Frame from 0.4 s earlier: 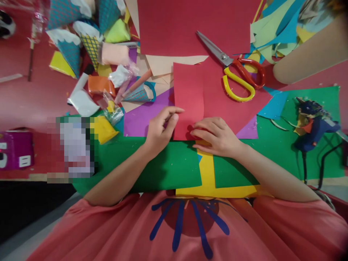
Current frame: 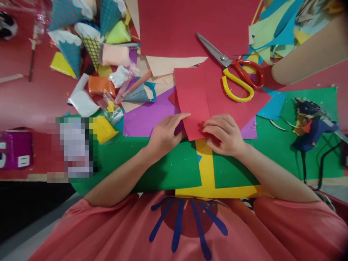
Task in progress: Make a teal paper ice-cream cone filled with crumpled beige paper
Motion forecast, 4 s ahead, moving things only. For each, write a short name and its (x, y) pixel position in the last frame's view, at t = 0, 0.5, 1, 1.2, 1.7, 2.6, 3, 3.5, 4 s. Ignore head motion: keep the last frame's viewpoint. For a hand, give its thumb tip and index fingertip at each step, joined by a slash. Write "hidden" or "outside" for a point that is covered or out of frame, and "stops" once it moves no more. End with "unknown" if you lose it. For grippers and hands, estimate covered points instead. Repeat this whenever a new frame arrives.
small red paper rectangle: (192, 103) (197, 127) (191, 129) (191, 128) (190, 130) (183, 133) (181, 131) stops
left hand: (184, 127)/(189, 116) (195, 135)/(195, 135) (210, 131)/(201, 138) (205, 131)/(196, 137) (192, 147)/(201, 136) (195, 147)/(204, 133) (197, 148)/(203, 132) (197, 147)/(199, 129) (196, 144)/(197, 128)
right hand: (207, 135)/(199, 133) (215, 132)/(210, 131) (219, 143)/(210, 134) (213, 142)/(205, 130) (218, 141)/(211, 140) (204, 127)/(206, 122) (212, 141)/(207, 134) (211, 144)/(204, 133) (206, 147)/(202, 132)

